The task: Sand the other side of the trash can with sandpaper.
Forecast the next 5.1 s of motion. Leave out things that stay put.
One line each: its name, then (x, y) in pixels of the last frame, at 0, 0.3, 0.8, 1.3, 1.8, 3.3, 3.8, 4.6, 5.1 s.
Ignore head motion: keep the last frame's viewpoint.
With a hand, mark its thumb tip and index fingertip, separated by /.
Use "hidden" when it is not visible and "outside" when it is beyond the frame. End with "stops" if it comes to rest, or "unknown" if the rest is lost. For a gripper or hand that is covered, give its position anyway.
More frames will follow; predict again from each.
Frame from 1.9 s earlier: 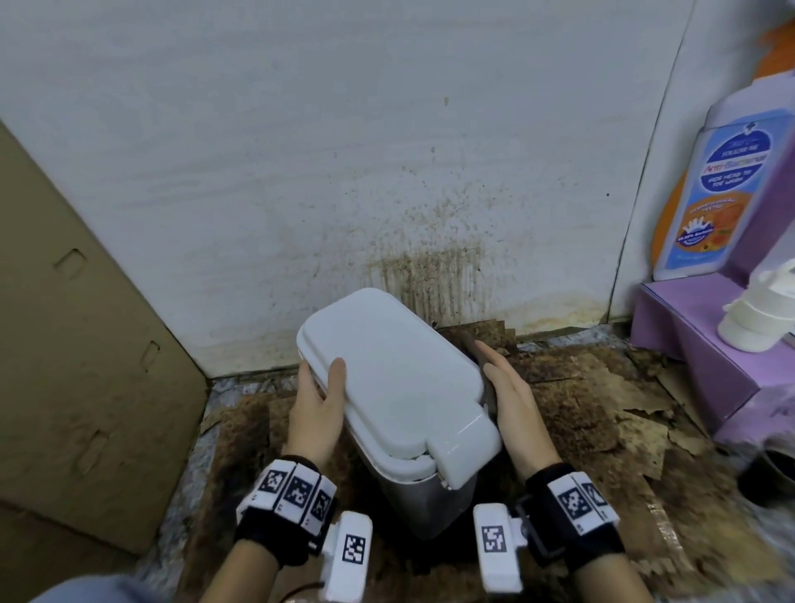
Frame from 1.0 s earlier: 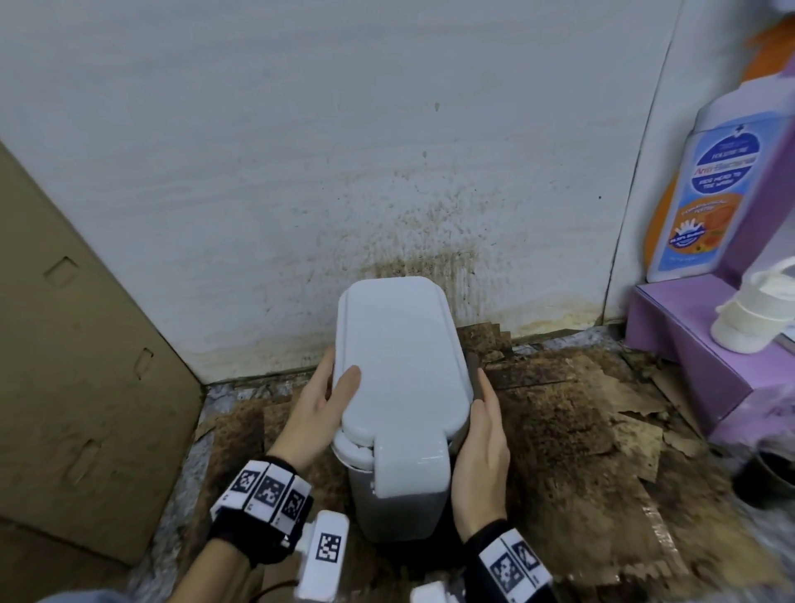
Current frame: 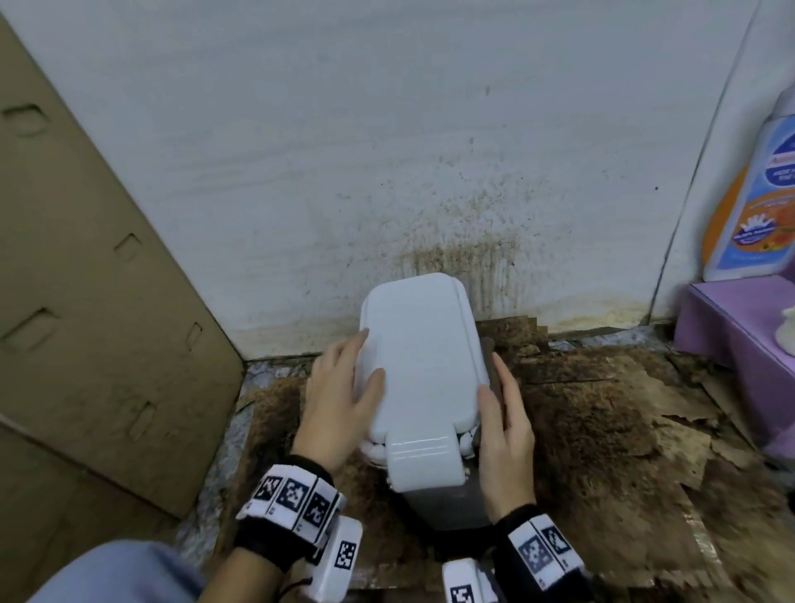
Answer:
grey trash can with white lid: (425, 388) (390, 398) (383, 402) (376, 403) (372, 403) (373, 400) (356, 399) (365, 398) (365, 400)
dark brown folded sandpaper: (488, 361) (435, 378) (410, 375) (401, 387) (459, 443) (390, 386) (380, 357) (435, 385) (438, 386)
left hand: (385, 365)/(369, 329) (396, 375)/(382, 336) (360, 382)/(363, 348) (362, 383)/(344, 339) (352, 381)/(336, 339) (344, 386)/(333, 341) (337, 383)/(328, 340) (327, 385)/(318, 344) (325, 388)/(318, 344)
right hand: (487, 387)/(494, 351) (432, 403)/(446, 365) (410, 399)/(418, 363) (413, 420)/(409, 383) (465, 459)/(465, 432) (397, 420)/(394, 378) (378, 369)/(381, 337) (443, 396)/(449, 379) (438, 393)/(446, 380)

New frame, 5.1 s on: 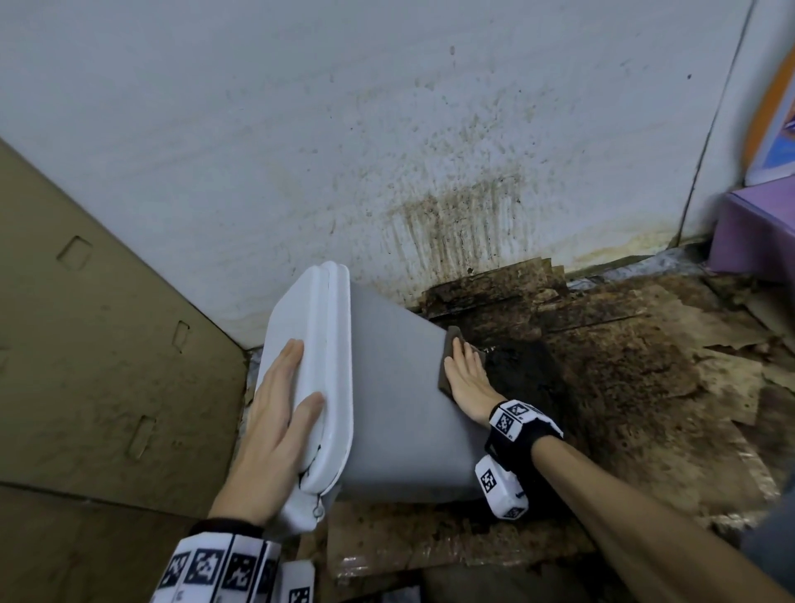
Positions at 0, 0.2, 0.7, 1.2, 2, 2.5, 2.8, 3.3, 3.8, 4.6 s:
dark brown folded sandpaper: (451, 354) (408, 346) (394, 342) (447, 358) (453, 401) (448, 403) (379, 380) (463, 412) (451, 407) (483, 420)
right hand: (453, 364)/(459, 347) (413, 362)/(418, 339) (393, 358)/(393, 321) (453, 371)/(454, 348) (462, 431)/(455, 394) (451, 430)/(449, 393) (377, 434)/(366, 376) (475, 437)/(467, 403) (459, 432)/(455, 397) (488, 435)/(486, 405)

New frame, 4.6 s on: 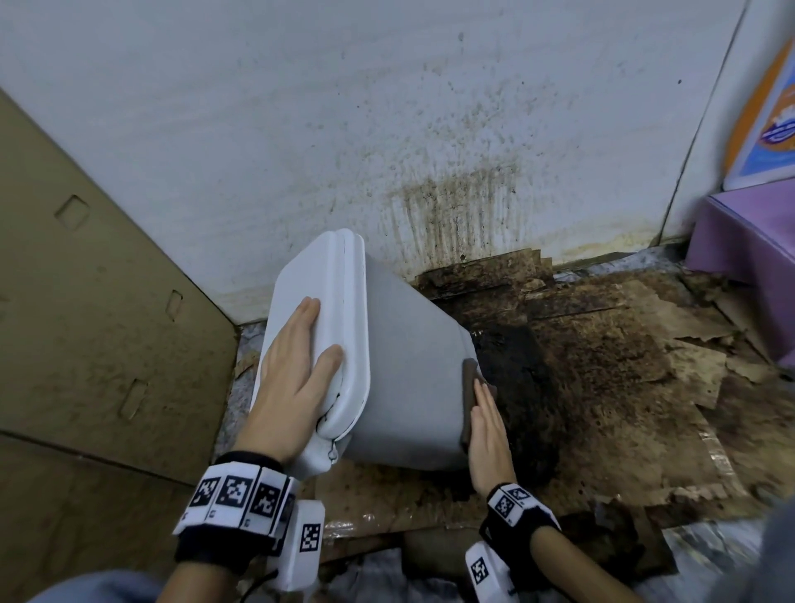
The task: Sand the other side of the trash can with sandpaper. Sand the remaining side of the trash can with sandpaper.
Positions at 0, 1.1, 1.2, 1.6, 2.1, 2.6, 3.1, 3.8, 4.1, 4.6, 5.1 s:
grey trash can with white lid: (370, 358) (372, 355) (375, 356) (379, 349) (420, 340) (447, 338) (442, 335) (439, 339) (436, 335) stops
dark brown folded sandpaper: (470, 392) (401, 345) (403, 341) (402, 301) (483, 292) (522, 292) (530, 300) (517, 257) (514, 226) (496, 207) (529, 211)
left hand: (332, 348)/(316, 298) (338, 341)/(321, 292) (342, 340)/(324, 290) (357, 326)/(355, 284) (382, 292)/(385, 254) (419, 323)/(381, 315) (411, 314)/(384, 294) (392, 315)/(360, 309) (403, 338)/(357, 322) (401, 342)/(352, 318) (378, 322)/(353, 296)
right hand: (473, 406)/(473, 379) (404, 370)/(401, 337) (414, 359)/(404, 331) (417, 306)/(404, 280) (445, 308)/(476, 270) (472, 314)/(510, 271) (468, 324)/(531, 284) (481, 270)/(526, 230) (480, 236)/(517, 200) (474, 225)/(479, 189) (496, 230)/(517, 191)

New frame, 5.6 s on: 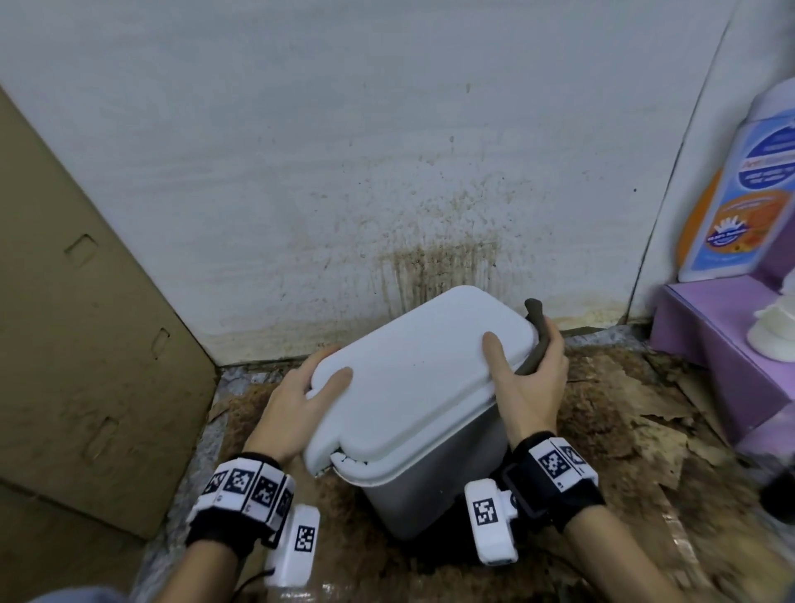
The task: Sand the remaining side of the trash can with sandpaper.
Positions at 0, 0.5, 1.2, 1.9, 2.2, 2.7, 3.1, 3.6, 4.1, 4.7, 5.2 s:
grey trash can with white lid: (425, 404) (420, 404) (422, 402) (417, 402) (418, 404) (423, 405) (421, 405) (413, 405) (429, 403) (355, 401) (335, 400)
dark brown folded sandpaper: (537, 328) (524, 312) (520, 308) (537, 336) (552, 310) (399, 351) (389, 336) (509, 326) (524, 327) (409, 315) (382, 332)
left hand: (351, 363)/(346, 342) (334, 374)/(312, 369) (335, 388)/(299, 376) (318, 344)/(296, 316) (314, 356)/(296, 331) (301, 367)/(294, 336) (302, 364)/(293, 335) (304, 363)/(294, 333) (337, 354)/(336, 326) (378, 336)/(370, 294) (335, 336)/(335, 295)
right hand: (494, 337)/(543, 315) (513, 316)/(516, 293) (504, 317)/(507, 288) (552, 354)/(545, 334) (564, 330)/(568, 302) (354, 368)/(378, 337) (368, 373)/(373, 341) (513, 343)/(513, 312) (518, 340)/(516, 322) (420, 334)/(406, 311) (386, 349)/(392, 315)

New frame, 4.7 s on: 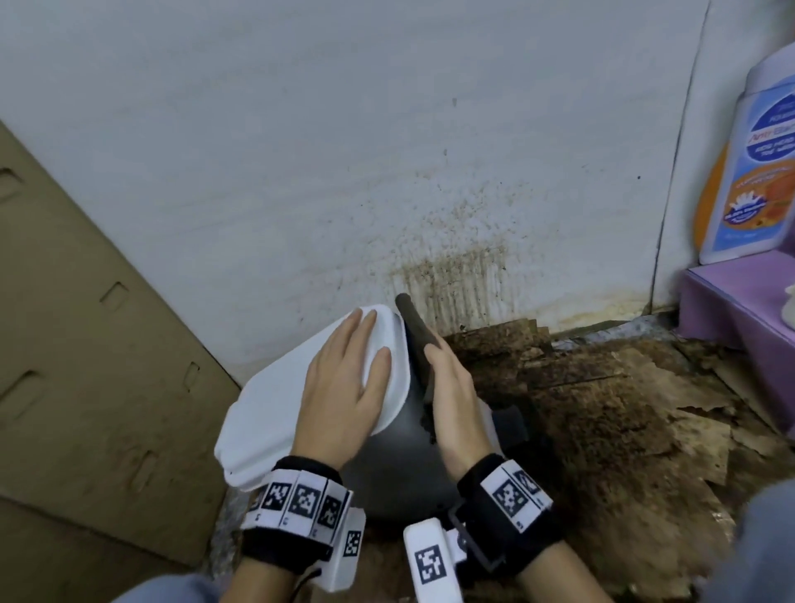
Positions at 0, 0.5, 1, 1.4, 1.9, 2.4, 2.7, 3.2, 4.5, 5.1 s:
grey trash can with white lid: (370, 416) (351, 417) (344, 418) (343, 418) (343, 416) (347, 420) (342, 418) (347, 418) (346, 419) (339, 420)
dark brown folded sandpaper: (415, 328) (391, 347) (375, 353) (403, 379) (441, 397) (387, 371) (438, 405) (421, 387) (399, 378) (416, 391)
left hand: (385, 352)/(376, 311) (345, 355)/(343, 316) (335, 358)/(332, 317) (328, 360)/(327, 319) (327, 359)/(326, 317) (338, 361)/(336, 319) (322, 359)/(322, 318) (331, 360)/(330, 318) (330, 362)/(330, 320) (318, 363)/(317, 320)
right hand: (427, 346)/(413, 325) (395, 363)/(400, 329) (377, 378)/(377, 339) (413, 397)/(412, 361) (453, 411)/(451, 381) (403, 390)/(396, 350) (452, 417)/(446, 386) (433, 407)/(430, 371) (414, 390)/(409, 353) (430, 402)/(422, 368)

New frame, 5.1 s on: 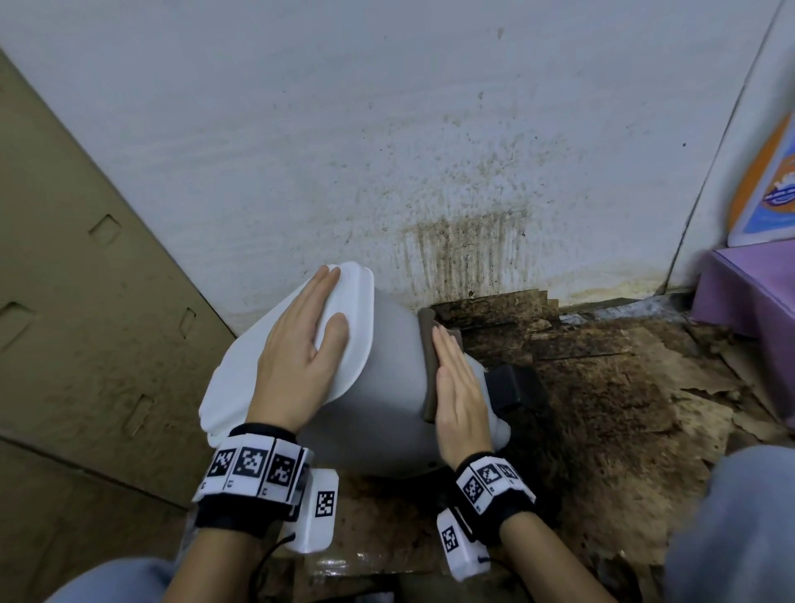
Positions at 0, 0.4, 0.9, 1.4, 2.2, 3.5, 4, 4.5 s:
dark brown folded sandpaper: (431, 353) (442, 359) (386, 320) (441, 341) (387, 312) (397, 337) (460, 368) (458, 355)
left hand: (336, 315)/(335, 269) (333, 315)/(334, 269) (343, 315)/(342, 269) (349, 313)/(348, 268) (348, 317)/(348, 272) (344, 313)/(340, 267) (362, 313)/(356, 266) (368, 317)/(365, 270)
right hand: (446, 366)/(439, 331) (455, 371)/(449, 339) (399, 319)/(390, 280) (451, 333)/(436, 317) (402, 305)/(389, 273) (399, 365)/(404, 318) (463, 388)/(472, 355) (459, 366)/(468, 343)

